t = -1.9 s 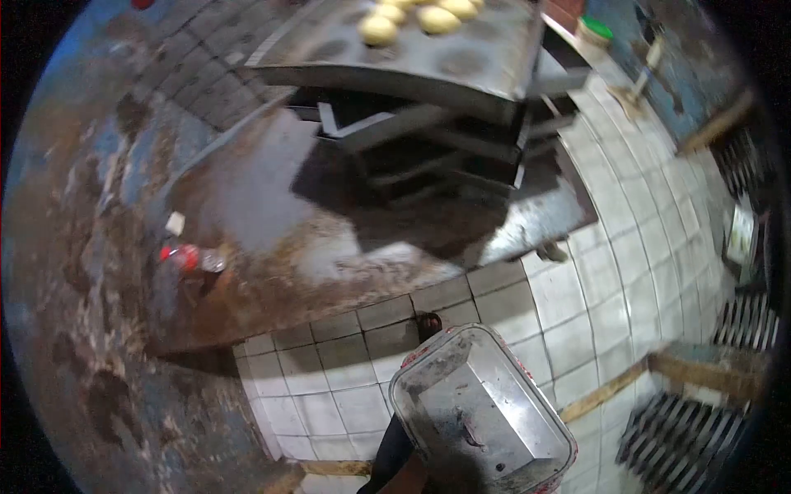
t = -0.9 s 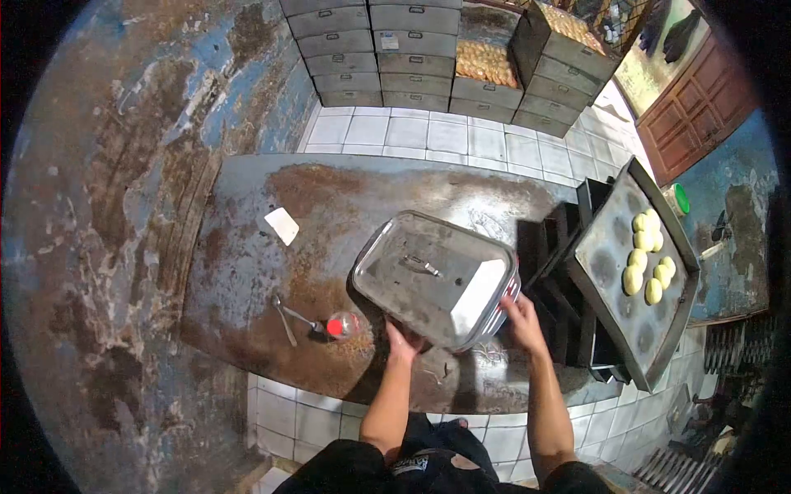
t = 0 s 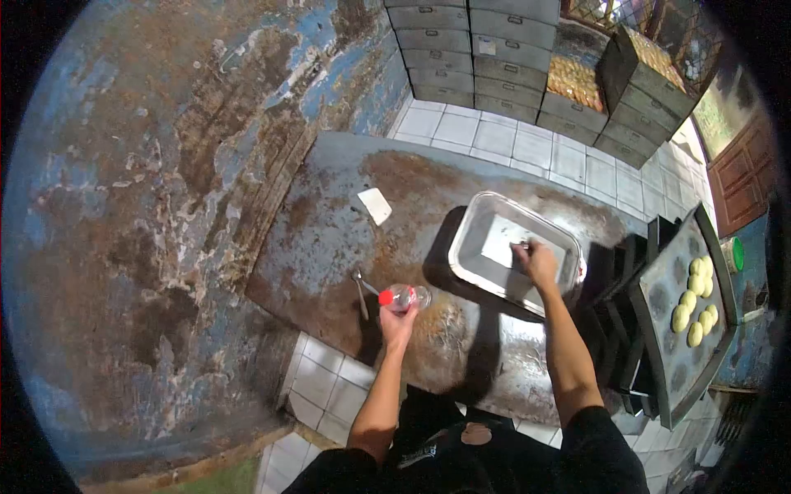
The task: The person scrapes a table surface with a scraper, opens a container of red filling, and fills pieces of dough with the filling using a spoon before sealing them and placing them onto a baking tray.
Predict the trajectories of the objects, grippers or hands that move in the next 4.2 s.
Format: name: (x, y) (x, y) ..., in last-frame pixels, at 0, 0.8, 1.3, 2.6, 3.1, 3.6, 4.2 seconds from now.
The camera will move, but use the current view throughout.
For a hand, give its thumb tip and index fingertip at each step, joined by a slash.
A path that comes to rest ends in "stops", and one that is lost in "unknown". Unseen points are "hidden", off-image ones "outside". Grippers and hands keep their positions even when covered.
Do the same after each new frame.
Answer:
clear container lid with handle: (513, 251) (396, 212) (411, 230) stops
container of red filling: (519, 264) (519, 264) (519, 264) (519, 264) (517, 264) (529, 277) (529, 277)
plastic bottle with red cap: (404, 298) (303, 233) stops
metal spoon: (361, 294) (361, 294) (358, 289) (464, 193) (480, 205) hidden hidden
metal spoon: (372, 289) (372, 289) (372, 289) (484, 387) (498, 372) hidden hidden
left hand: (416, 300)/(399, 289) (312, 240)/(298, 236) (363, 289)/(354, 288) (462, 188)/(456, 188) (447, 269)/(444, 261) (543, 395)/(544, 383) (568, 390)/(555, 385)
right hand: (515, 242)/(529, 246) (390, 217)/(392, 208) (397, 232)/(403, 226) (477, 389)/(481, 395) (518, 369)/(518, 373) (622, 429)/(629, 428) (653, 401)/(657, 393)

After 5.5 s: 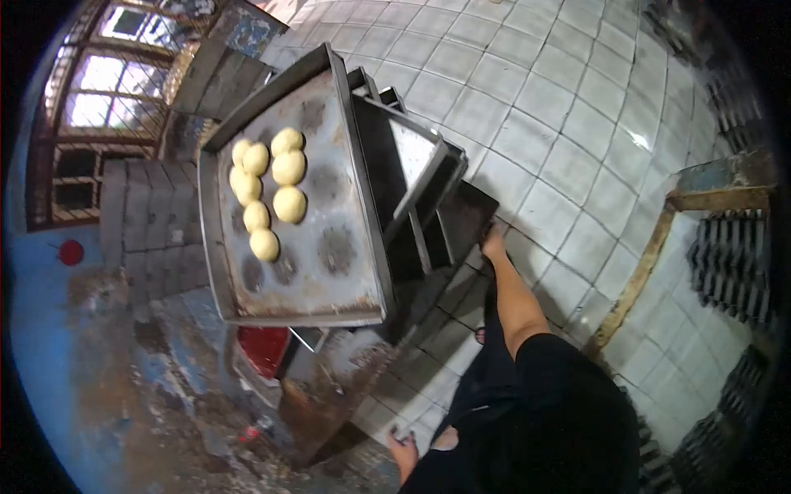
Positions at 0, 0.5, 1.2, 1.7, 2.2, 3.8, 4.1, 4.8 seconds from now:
pale dough ball: (289, 204) (289, 204) (289, 204) (289, 204) (289, 204) (252, 325) (281, 392) (306, 443)
left hand: (411, 427)/(394, 420) (447, 411)/(435, 405) unknown
right hand: (480, 231)/(493, 218) (514, 197)/(509, 187) unknown

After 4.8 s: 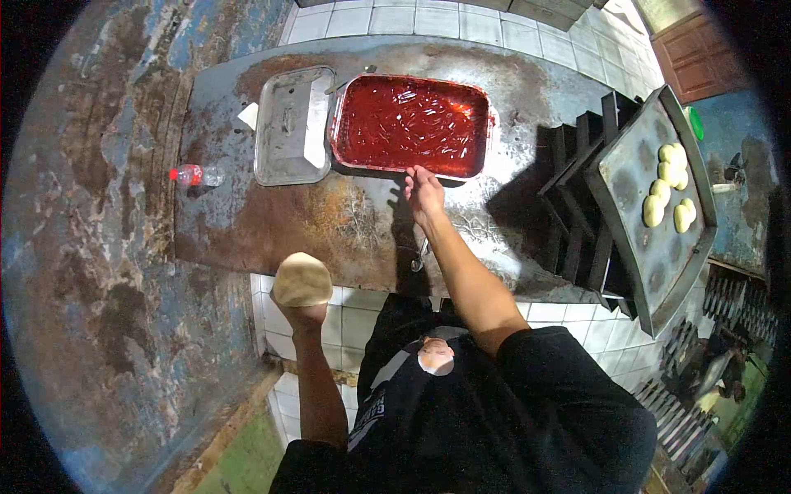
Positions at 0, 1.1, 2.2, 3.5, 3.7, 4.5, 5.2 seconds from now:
metal spoon: (420, 254) (419, 253) (402, 183) (526, 275) hidden hidden hidden
pale dough ball: (302, 282) (308, 264) (316, 224) (467, 269) (516, 294) (532, 331) (481, 322)
left hand: (297, 280)/(287, 265) (327, 260)/(298, 238) (328, 218)/(316, 204) (496, 284)/(488, 268) (531, 317)/(531, 289) (542, 357)/(559, 329) (494, 355)/(500, 312)
right hand: (419, 164)/(414, 162) (428, 226)/(428, 216) (421, 186)/(412, 175) (512, 294)/(513, 247) (540, 326)/(543, 285) (559, 383)/(569, 361) (500, 376)/(512, 350)

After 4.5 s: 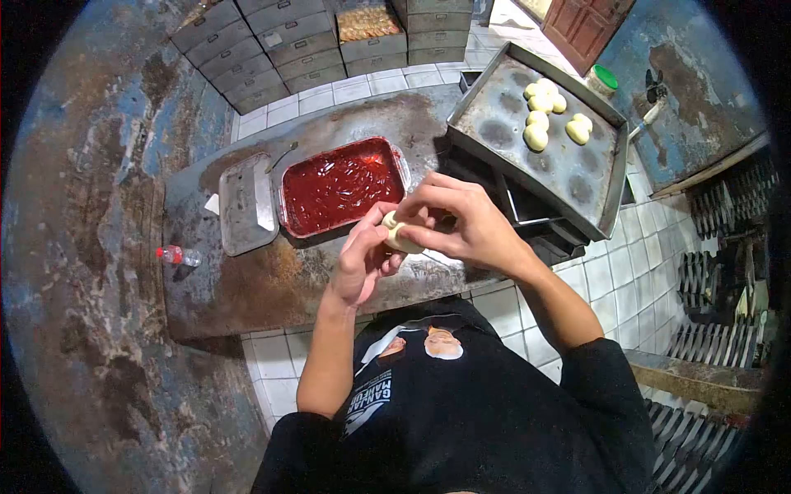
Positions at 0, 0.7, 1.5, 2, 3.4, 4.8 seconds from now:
pale dough ball: (403, 232) (363, 238) (433, 225) (503, 152) (495, 132) (495, 132)
left hand: (393, 227)/(407, 207) (344, 230)/(348, 209) (459, 217)/(450, 169) (535, 137)/(506, 105) (465, 179)/(490, 167) (569, 239)/(588, 238)
right hand: (411, 233)/(409, 211) (358, 248)/(355, 221) (430, 229)/(428, 193) (515, 140)/(510, 109) (687, 245)/(670, 235) (629, 252)/(625, 243)

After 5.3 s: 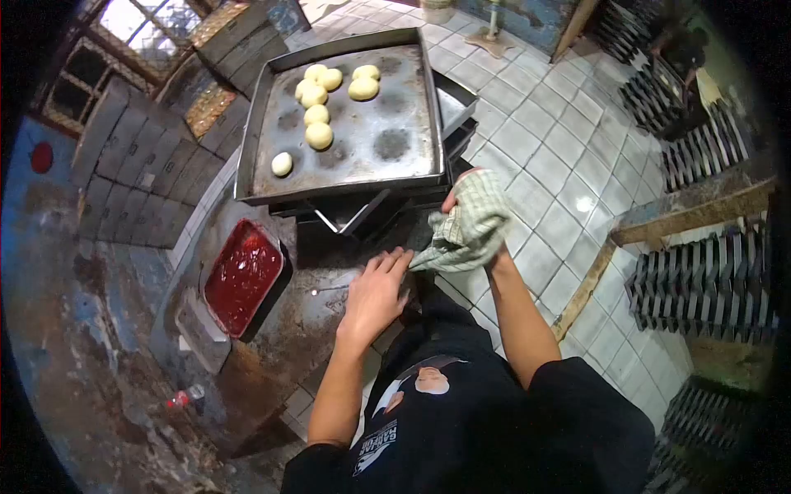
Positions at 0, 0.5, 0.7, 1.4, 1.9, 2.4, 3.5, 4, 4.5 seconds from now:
pale dough ball: (363, 89) (363, 89) (363, 89) (363, 89) (363, 89) (363, 89) (359, 91) (378, 87) (252, 157)
checkered cloth: (467, 225) (412, 270) (340, 294) (419, 269) hidden hidden hidden hidden hidden
left hand: (407, 279)/(408, 253) (394, 259)/(394, 234) (311, 274)/(328, 261) (409, 271)/(416, 263) (450, 215)/(461, 194) (412, 158)/(410, 149) (318, 116)/(291, 102) (348, 51)/(368, 64) (188, 154)/(220, 157)
right hand: (448, 227)/(435, 209) (397, 253)/(390, 239) (368, 306)/(344, 268) (418, 295)/(415, 263) (461, 201)/(460, 200) (465, 212)/(464, 209) (359, 93)/(351, 81) (371, 65)/(366, 73) (214, 162)/(218, 149)

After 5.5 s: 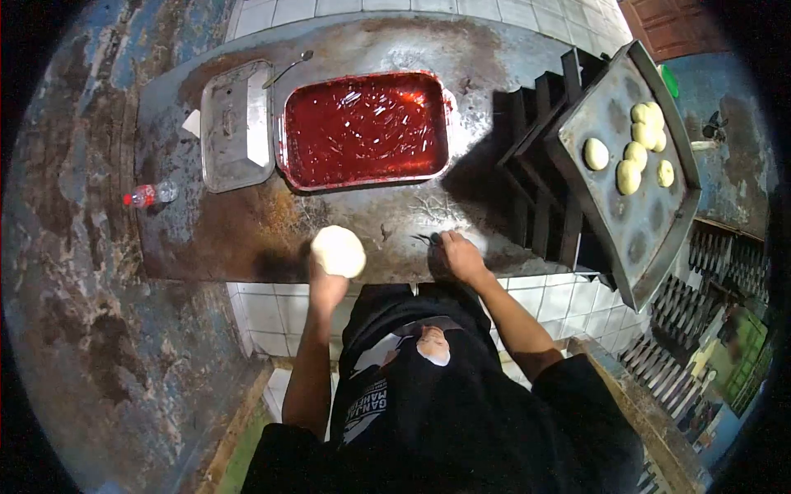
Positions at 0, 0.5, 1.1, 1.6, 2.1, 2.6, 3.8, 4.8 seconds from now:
metal spoon: (429, 238) (414, 167) (413, 160) (383, 194) (443, 230) (449, 247) stops
pale dough ball: (337, 252) (312, 236) (319, 234) (338, 218) (367, 204) (416, 229) (560, 255) (661, 274)
left hand: (348, 256)/(341, 240) (319, 230)/(312, 216) (340, 231)/(327, 219) (353, 222)/(345, 207) (382, 214)/(380, 200) (431, 268)/(440, 224) (611, 306)/(600, 256) (675, 286)/(685, 252)
right hand: (448, 245)/(446, 235) (427, 168)/(420, 161) (422, 163)/(410, 155) (409, 196)/(395, 189) (450, 237)/(454, 229) (435, 249)/(435, 216) (613, 292)/(604, 260) (679, 300)/(691, 273)

